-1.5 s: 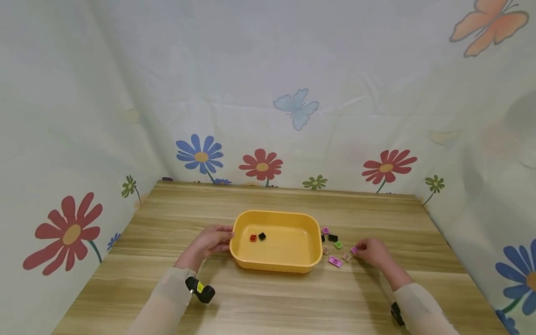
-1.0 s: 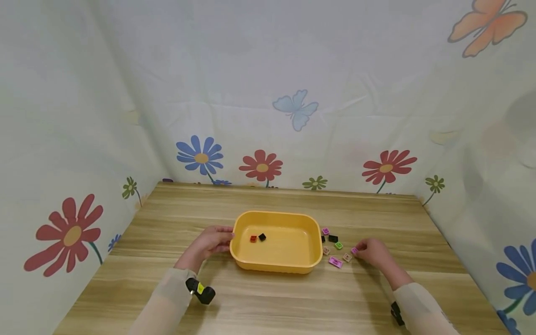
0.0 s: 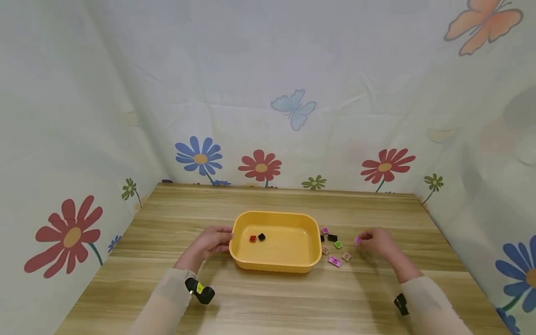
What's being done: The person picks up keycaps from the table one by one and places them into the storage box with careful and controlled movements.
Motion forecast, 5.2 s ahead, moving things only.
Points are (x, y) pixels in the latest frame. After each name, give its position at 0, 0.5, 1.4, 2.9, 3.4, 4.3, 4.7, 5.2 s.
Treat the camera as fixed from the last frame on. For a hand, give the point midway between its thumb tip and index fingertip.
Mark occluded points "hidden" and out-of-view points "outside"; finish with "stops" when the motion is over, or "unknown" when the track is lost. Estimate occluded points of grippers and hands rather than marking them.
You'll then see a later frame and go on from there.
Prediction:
small pink square keycap: (357, 240) (353, 228) (336, 210) (295, 201) (276, 209) (257, 223) (253, 230) (252, 238)
right hand: (351, 238) (346, 227) (329, 210) (289, 201) (271, 208) (252, 223) (248, 230) (248, 236)

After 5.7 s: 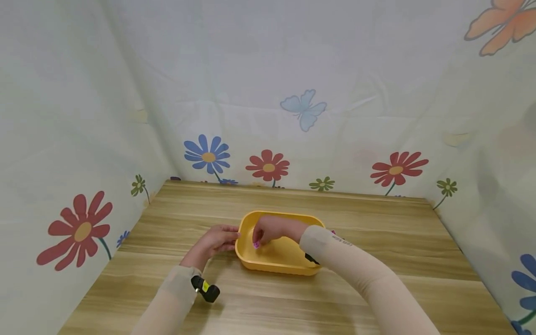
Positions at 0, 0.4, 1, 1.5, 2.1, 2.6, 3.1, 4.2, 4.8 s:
right hand: (252, 242) (252, 246) (251, 250) (250, 250) (252, 243) (262, 235) (276, 238) (322, 233) (343, 246)

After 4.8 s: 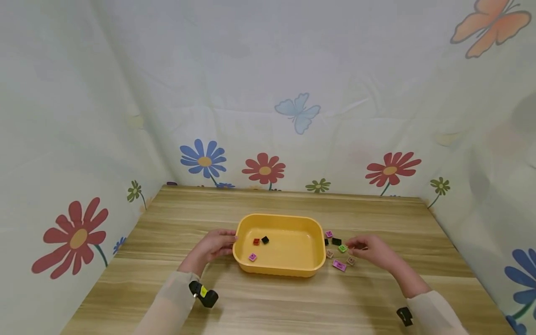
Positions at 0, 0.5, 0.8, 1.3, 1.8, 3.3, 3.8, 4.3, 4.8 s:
small beige square keycap: (351, 261) (351, 261) (351, 261) (351, 261) (351, 261) (356, 246) (347, 230) (327, 217) (302, 211)
right hand: (340, 247) (349, 253) (349, 256) (346, 259) (344, 259) (347, 245) (338, 230) (318, 217) (294, 212)

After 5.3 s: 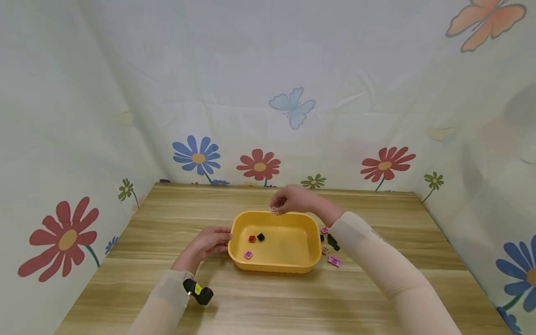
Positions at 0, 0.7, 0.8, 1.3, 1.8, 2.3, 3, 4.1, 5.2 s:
small beige square keycap: (275, 209) (259, 227) (258, 230) (257, 238) (257, 242) (257, 247) stops
right hand: (268, 210) (253, 227) (253, 230) (252, 237) (252, 241) (252, 244) (252, 247) (257, 239) (287, 226)

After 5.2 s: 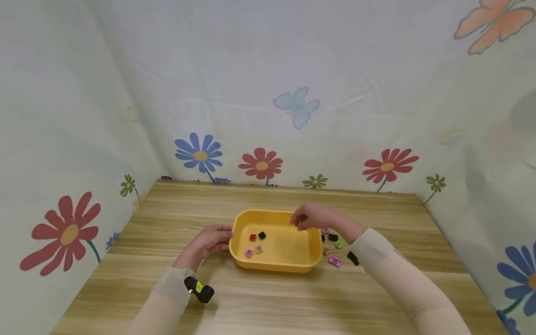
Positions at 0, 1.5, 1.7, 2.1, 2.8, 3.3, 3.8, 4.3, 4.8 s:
wide pink rectangular keycap: (335, 262) (335, 262) (335, 262) (335, 261) (336, 261) (337, 261) (340, 255) (342, 239) (330, 225)
right hand: (289, 225) (333, 254) (332, 256) (330, 260) (330, 261) (331, 261) (332, 255) (335, 240) (325, 226)

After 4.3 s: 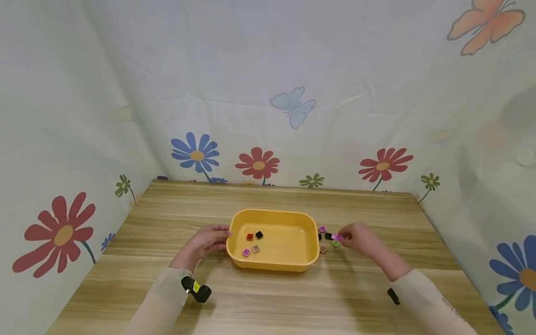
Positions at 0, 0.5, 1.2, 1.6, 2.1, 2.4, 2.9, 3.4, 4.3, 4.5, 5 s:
wide pink rectangular keycap: (338, 237) (327, 224) (312, 212) (302, 213) (289, 215) (281, 214) (274, 219) (270, 224) (268, 236) stops
right hand: (331, 238) (321, 225) (306, 214) (296, 214) (285, 215) (278, 215) (272, 219) (267, 224) (266, 233) stops

